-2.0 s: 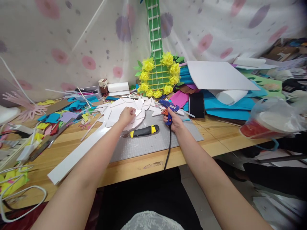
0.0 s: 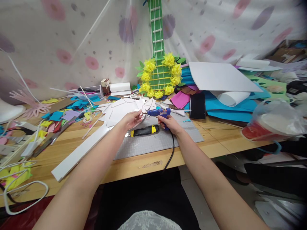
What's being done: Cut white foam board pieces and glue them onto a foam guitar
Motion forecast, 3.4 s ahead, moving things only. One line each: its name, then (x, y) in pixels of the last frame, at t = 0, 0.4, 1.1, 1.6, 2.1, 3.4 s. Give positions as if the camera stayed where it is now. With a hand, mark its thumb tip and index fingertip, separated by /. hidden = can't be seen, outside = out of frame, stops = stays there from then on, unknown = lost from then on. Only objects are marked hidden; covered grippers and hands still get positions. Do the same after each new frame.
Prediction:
blue hot glue gun: (162, 114) (164, 111) (166, 109) (168, 108) (174, 108) (162, 112)
small white foam board piece: (142, 113) (140, 111) (135, 105) (134, 104) (134, 104) hidden
small white foam board piece: hidden hidden hidden (157, 112) (160, 112) (144, 110)
left hand: (141, 111)/(142, 113) (139, 109)/(138, 112) (136, 106)/(135, 108) (133, 100)/(133, 102) (160, 117)/(159, 112) (143, 108)/(146, 111)
right hand: (158, 116)/(160, 121) (161, 113)/(161, 118) (164, 110)/(163, 115) (166, 108)/(165, 112) (176, 104)/(172, 109) (159, 115)/(159, 119)

